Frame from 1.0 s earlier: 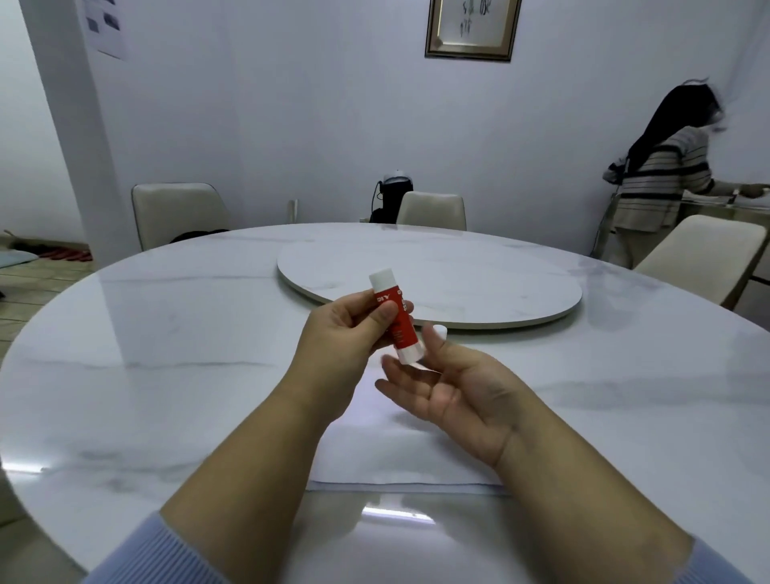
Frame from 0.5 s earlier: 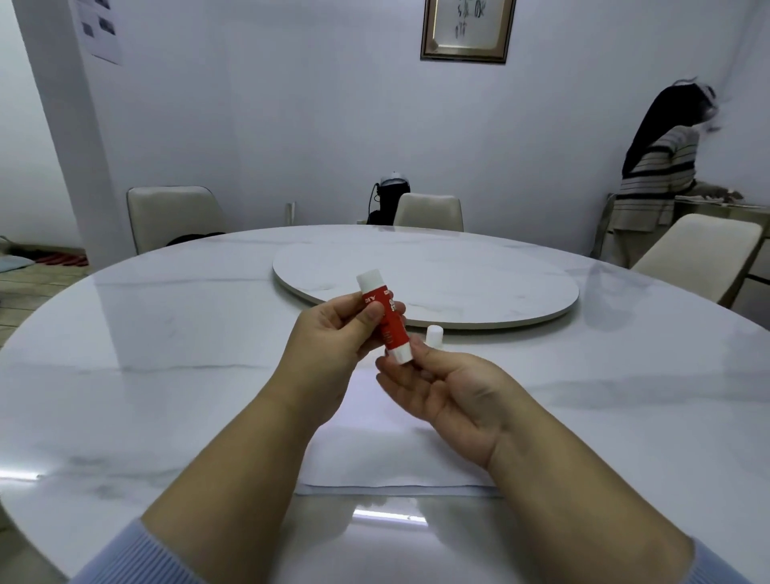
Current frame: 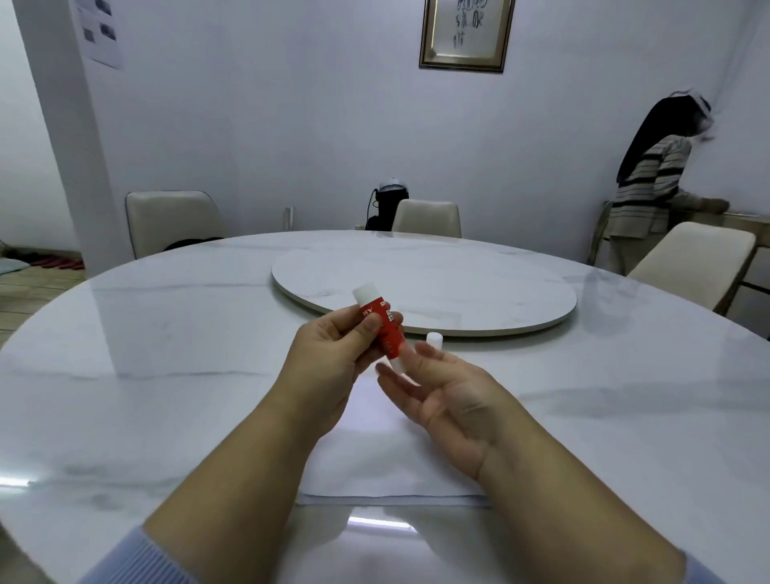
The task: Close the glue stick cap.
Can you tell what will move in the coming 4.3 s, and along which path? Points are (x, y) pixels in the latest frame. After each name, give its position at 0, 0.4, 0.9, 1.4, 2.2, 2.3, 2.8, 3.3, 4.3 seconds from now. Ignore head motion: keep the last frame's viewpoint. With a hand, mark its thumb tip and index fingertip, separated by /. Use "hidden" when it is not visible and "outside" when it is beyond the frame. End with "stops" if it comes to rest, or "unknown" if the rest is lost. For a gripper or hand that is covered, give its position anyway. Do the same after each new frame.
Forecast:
red glue stick: (383, 328) (373, 328) (377, 338) (392, 344) (400, 346) (397, 340) (398, 341) (399, 341) (411, 334)
white glue stick cap: (434, 341) (434, 341) (417, 318) (398, 292) (410, 300) (403, 296) (406, 295) (405, 295) (421, 298)
left hand: (375, 316)/(389, 306) (363, 311)/(379, 307) (371, 315)/(391, 328) (387, 318)/(420, 334) (395, 320)/(432, 334) (392, 319)/(429, 334) (394, 319)/(428, 333) (393, 318)/(429, 331) (366, 316)/(384, 325)
right hand: (394, 347)/(399, 350) (422, 326)/(435, 316) (446, 347)/(429, 340) (402, 286)/(396, 269) (398, 290)/(401, 275) (410, 274)/(409, 274) (406, 274)/(406, 268) (416, 276)/(403, 277) (413, 308)/(417, 281)

